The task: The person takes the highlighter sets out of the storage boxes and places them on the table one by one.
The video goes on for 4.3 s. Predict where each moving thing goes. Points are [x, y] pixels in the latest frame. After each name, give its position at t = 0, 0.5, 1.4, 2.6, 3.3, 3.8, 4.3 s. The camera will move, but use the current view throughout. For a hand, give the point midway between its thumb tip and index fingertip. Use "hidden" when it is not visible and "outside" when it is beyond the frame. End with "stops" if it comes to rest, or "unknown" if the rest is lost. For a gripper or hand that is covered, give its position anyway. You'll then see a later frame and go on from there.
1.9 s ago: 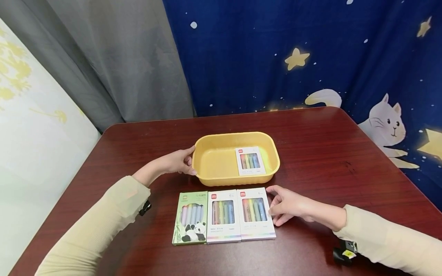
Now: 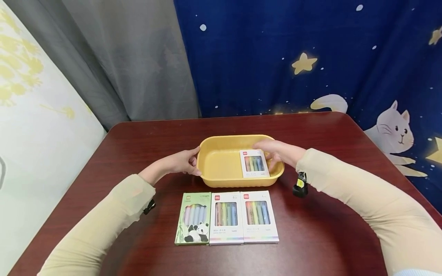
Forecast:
white highlighter set box: [255, 163] [244, 165] [221, 164] [218, 161] [227, 153] [245, 145] [270, 148]
right hand: [251, 145] [240, 149] [219, 151] [221, 151] [233, 141] [254, 134] [276, 138]

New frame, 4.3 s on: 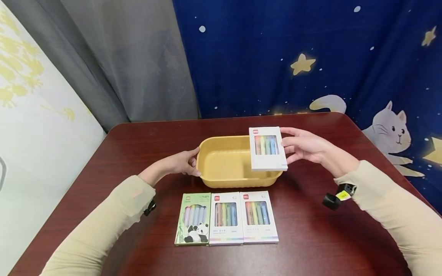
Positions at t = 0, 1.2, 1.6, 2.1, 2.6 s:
white highlighter set box: [267, 148] [300, 200] [298, 209] [293, 211] [292, 214]
right hand: [274, 138] [303, 184] [301, 194] [299, 196] [297, 199]

